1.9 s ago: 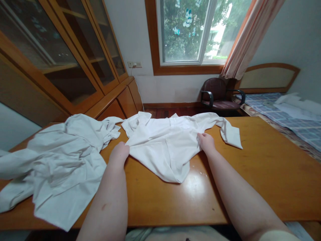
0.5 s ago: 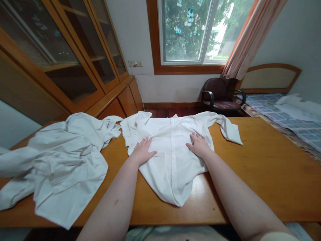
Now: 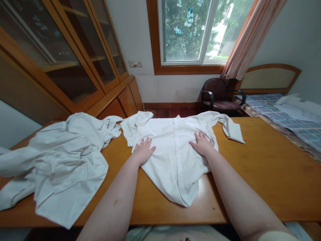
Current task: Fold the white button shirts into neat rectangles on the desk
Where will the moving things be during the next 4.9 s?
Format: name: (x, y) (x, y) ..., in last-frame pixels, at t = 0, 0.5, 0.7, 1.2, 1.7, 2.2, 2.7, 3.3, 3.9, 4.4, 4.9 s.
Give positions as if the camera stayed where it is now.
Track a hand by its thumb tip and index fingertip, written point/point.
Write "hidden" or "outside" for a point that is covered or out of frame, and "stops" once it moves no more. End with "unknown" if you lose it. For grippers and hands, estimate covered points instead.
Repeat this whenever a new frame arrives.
left hand: (155, 148)/(152, 140) (155, 148)/(150, 137) (155, 146)/(150, 137) (155, 145)/(151, 136) (155, 145)/(151, 136) (155, 145)/(151, 136) (155, 145)/(151, 136) (155, 145)/(151, 136) (161, 154)/(158, 157) (146, 170)/(152, 171) (120, 190)/(121, 195)
right hand: (190, 141)/(195, 133) (191, 140)/(193, 133) (192, 139)/(194, 134) (195, 146)/(195, 142) (206, 174)/(209, 174) (234, 169)/(235, 173) (220, 177)/(219, 173) (175, 149)/(176, 139) stops

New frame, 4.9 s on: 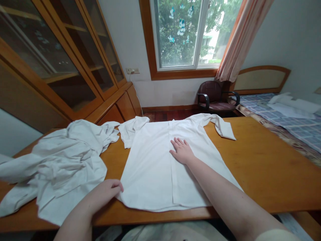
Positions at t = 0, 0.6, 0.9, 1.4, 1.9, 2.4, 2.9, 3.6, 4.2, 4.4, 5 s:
white button shirt: (172, 157) (172, 158) (174, 158) (173, 161) (174, 165) stops
left hand: (118, 191)/(120, 196) (160, 143)/(156, 140) (168, 144)/(164, 136) (168, 149)/(164, 139) unknown

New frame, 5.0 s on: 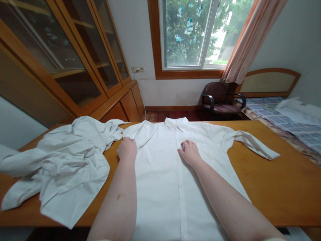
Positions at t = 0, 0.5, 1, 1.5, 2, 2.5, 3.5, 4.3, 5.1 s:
left hand: (131, 141)/(130, 140) (163, 145)/(163, 144) (152, 145)/(154, 139) (146, 142)/(133, 132) (144, 142)/(145, 137) (143, 147)/(148, 142) (135, 151)/(138, 149) (135, 151)/(139, 146) (136, 152)/(136, 151)
right hand: (179, 149)/(182, 145) (179, 147)/(180, 146) (181, 145)/(181, 147) (193, 138)/(191, 139) (210, 135)/(209, 137) (211, 138)/(214, 139) (206, 144)/(208, 148) (212, 157)/(215, 162) (211, 160)/(214, 165)

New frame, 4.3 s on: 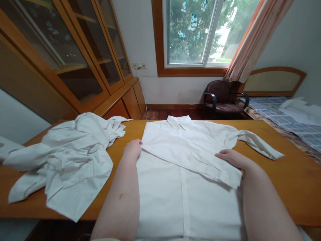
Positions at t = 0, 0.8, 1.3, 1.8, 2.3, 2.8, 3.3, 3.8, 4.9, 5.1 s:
left hand: (138, 148)/(141, 144) (138, 149)/(138, 148) (144, 139)/(144, 135) (159, 147)/(152, 136) (154, 140)/(156, 137) (157, 143)/(158, 136) (159, 142)/(157, 136) (160, 145)/(155, 135) (155, 130)/(149, 124) (152, 130)/(145, 126)
right hand: (215, 156)/(218, 161) (213, 159)/(217, 164) (214, 164)/(220, 167) (215, 164)/(221, 167) (216, 149)/(217, 150) (196, 176)/(194, 178) (192, 175)/(194, 178) (190, 169)/(191, 153) stops

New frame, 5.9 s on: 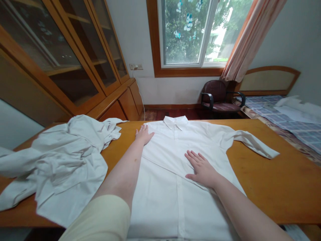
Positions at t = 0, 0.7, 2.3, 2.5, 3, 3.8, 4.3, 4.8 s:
left hand: (154, 132)/(147, 125) (163, 141)/(160, 133) (169, 145)/(165, 136) unknown

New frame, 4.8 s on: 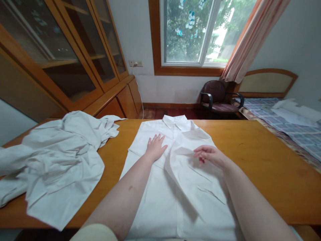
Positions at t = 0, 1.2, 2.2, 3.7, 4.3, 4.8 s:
left hand: (166, 145)/(164, 137) (166, 146)/(167, 139) (167, 147)/(167, 140) (167, 146)/(167, 140) (174, 148)/(173, 144) (155, 167)/(157, 167)
right hand: (200, 154)/(194, 152) (196, 123)/(204, 125) (210, 128)/(213, 127) (202, 140)/(208, 134) (205, 138)/(210, 133) (206, 139)/(211, 134)

